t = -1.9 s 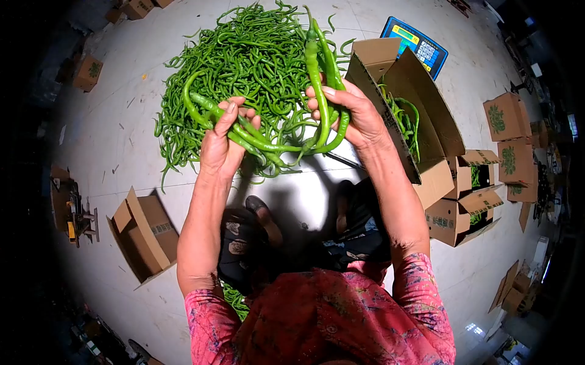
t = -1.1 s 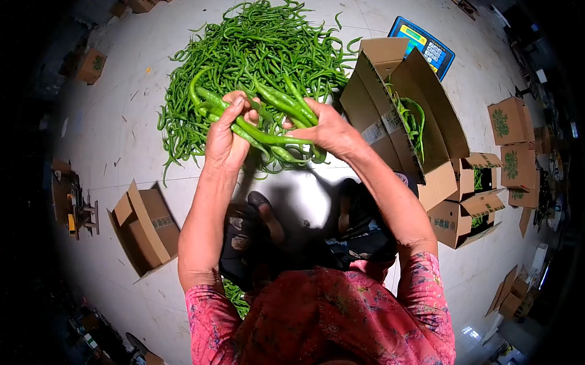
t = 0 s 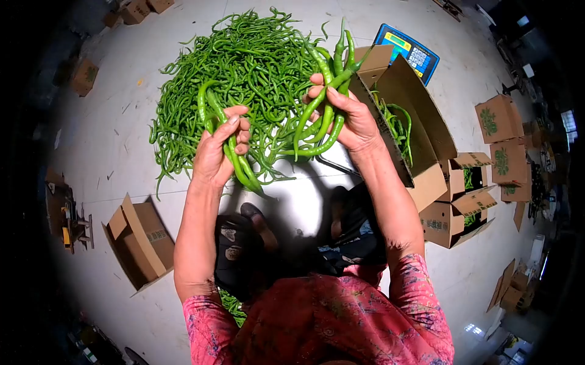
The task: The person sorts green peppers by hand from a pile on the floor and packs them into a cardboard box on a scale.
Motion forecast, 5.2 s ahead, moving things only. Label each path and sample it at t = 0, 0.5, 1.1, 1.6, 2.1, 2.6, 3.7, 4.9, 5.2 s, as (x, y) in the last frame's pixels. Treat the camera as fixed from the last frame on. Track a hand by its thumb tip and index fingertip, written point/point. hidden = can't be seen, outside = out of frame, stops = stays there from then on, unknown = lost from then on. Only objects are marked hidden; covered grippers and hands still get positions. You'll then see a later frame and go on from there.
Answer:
bunch of green peppers: (329, 93) (441, 61) hidden hidden hidden hidden hidden hidden hidden
bunch of green peppers: (227, 135) (245, 139) (251, 136) (249, 134) (255, 133) (274, 130) (292, 111) (421, 126) hidden
left hand: (234, 119)/(242, 109) (255, 123)/(260, 117) (256, 118)/(268, 104) (244, 114)/(263, 106) (253, 115)/(273, 110) (259, 119)/(270, 112) (285, 127)/(281, 118) (411, 137)/(418, 105) (245, 143)/(245, 140)
right hand: (332, 89)/(314, 78) (429, 79)/(431, 67) (281, 164)/(284, 154) (270, 139)/(265, 143) (271, 144)/(267, 141) (280, 131)/(273, 129) (289, 128)/(291, 122) (295, 195)/(295, 188) (318, 178)/(313, 167)

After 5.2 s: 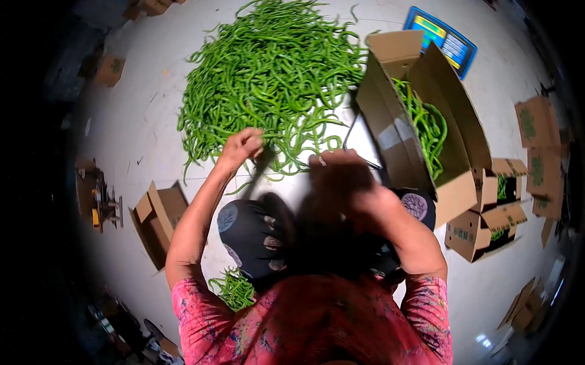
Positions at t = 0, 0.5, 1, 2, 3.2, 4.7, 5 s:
bunch of green peppers: hidden hidden hidden (245, 74) (218, 103) (274, 135) (277, 144)
left hand: (260, 139)/(263, 134) (243, 155)/(243, 153) (246, 90)/(232, 92) (255, 72)/(238, 77) (201, 84)/(204, 85) (295, 141)/(284, 114) (295, 148)/(291, 115)
right hand: (331, 185)/(325, 173) (303, 177)/(293, 161) (307, 186)/(296, 163) (309, 176)/(298, 155) (319, 178)/(305, 157) (269, 122)/(275, 122) (286, 84)/(287, 91)

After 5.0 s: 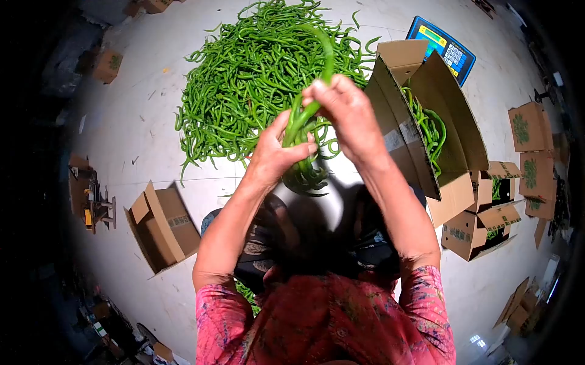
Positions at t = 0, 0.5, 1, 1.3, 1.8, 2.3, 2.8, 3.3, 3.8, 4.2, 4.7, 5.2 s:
bunch of green peppers: (297, 141) (300, 145) (297, 161) (286, 160) (273, 156) (272, 153) (264, 161) (243, 160) (261, 158) (269, 150) (283, 124) (283, 132)
bunch of green peppers: (322, 78) (353, 72) (315, 132) (357, 81) (352, 105) (289, 132) (302, 118) (322, 103) (424, 87) (420, 132) hidden hidden
left hand: (317, 146)/(310, 114) (314, 163)/(315, 125) (312, 172)/(319, 143) (300, 161)/(300, 130) (266, 119)/(263, 111) (268, 118)/(268, 116) (251, 119)/(252, 115) (223, 124)/(232, 95) (243, 114)/(257, 94) (253, 110)/(263, 104) (253, 112)/(262, 106) (267, 116)/(271, 111)
right hand: (316, 83)/(313, 90) (351, 84)/(350, 87) (323, 140)/(321, 125) (366, 91)/(363, 89) (339, 107)/(339, 103) (290, 158)/(290, 131) (299, 123)/(292, 110) (326, 101)/(318, 97) (437, 102)/(448, 82) (285, 173)/(282, 140) (298, 140)/(279, 130) (295, 129)/(283, 123)

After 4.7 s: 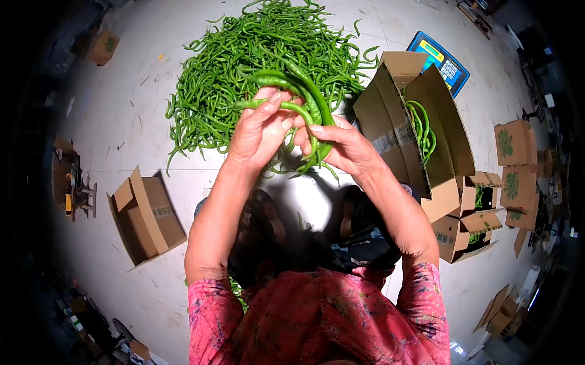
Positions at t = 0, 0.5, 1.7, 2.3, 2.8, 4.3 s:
bunch of green peppers: (303, 109) (297, 118) (304, 120) (291, 122) (382, 97) hidden
left hand: (276, 94)/(284, 90) (285, 101)/(288, 97) (304, 114)/(305, 114) (279, 98)/(282, 93) (375, 59)/(385, 53) (298, 160)/(298, 154)
right hand: (317, 125)/(297, 116) (311, 116)/(296, 111) (310, 127)/(306, 115) (293, 196)/(289, 178) (301, 208)/(305, 199) (312, 222)/(306, 199)

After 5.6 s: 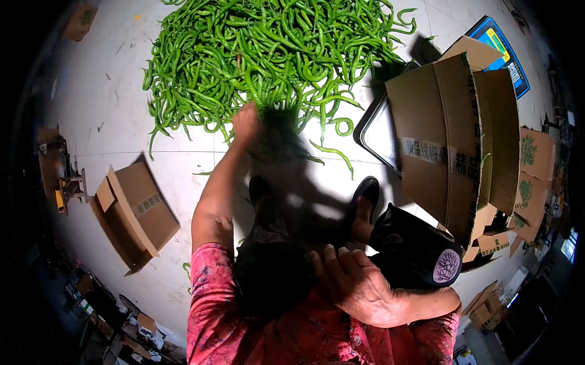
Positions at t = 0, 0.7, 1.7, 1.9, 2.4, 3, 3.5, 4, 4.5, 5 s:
bunch of green peppers: (250, 111) (238, 114) (334, 328) (350, 293) (334, 280) (325, 280) (297, 277) (286, 263) (293, 261) (265, 242)
bunch of green peppers: hidden hidden hidden hidden hidden (438, 152) (514, 146) (410, 243) (406, 199) (386, 185)
left hand: (257, 118)/(255, 110) (233, 120)/(232, 101) (330, 359)/(374, 276) (345, 332)/(386, 248) (337, 317)/(376, 227) (350, 314)/(378, 235) (318, 291)/(334, 200) (283, 261)/(318, 198) (315, 237)/(335, 190) (255, 210)/(268, 174)
right hand: (330, 285)/(319, 256) (337, 277)/(327, 252) (401, 195)/(350, 173) (457, 207)/(402, 181) (490, 134)/(470, 119) (475, 131)/(441, 129) (538, 134)/(523, 121) (374, 273)/(348, 233) (362, 207)/(341, 176) (397, 149)/(376, 146)

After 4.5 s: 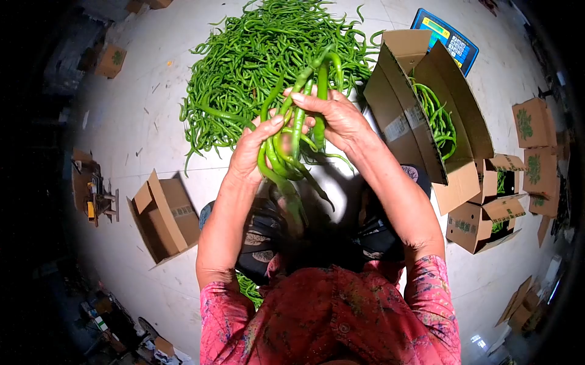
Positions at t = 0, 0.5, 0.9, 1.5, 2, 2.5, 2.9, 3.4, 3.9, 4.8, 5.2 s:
bunch of green peppers: (277, 146) (263, 140) (251, 135) (259, 138) (264, 140) (274, 137) (258, 124) (208, 117) (281, 115) (235, 120) (265, 117)
bunch of green peppers: (322, 99) (321, 106) (297, 128) (294, 139) (304, 131) (310, 118) (286, 131) (330, 98) (319, 117) (382, 76) (429, 77)
left hand: (281, 116)/(293, 107) (258, 112)/(264, 104) (243, 108)/(248, 98) (243, 104)/(254, 104) (246, 101)/(262, 104) (257, 110)/(264, 110) (257, 114)/(268, 111) (213, 101)/(218, 103) (303, 123)/(304, 109) (223, 106)/(237, 94) (257, 103)/(269, 94)
right hand: (295, 97)/(290, 95) (315, 84)/(309, 88) (286, 151)/(292, 144) (279, 147)/(275, 139) (273, 152)/(269, 130) (290, 117)/(292, 118) (270, 147)/(279, 126) (319, 92)/(321, 87) (303, 104)/(301, 101) (376, 60)/(358, 48) (434, 77)/(448, 62)

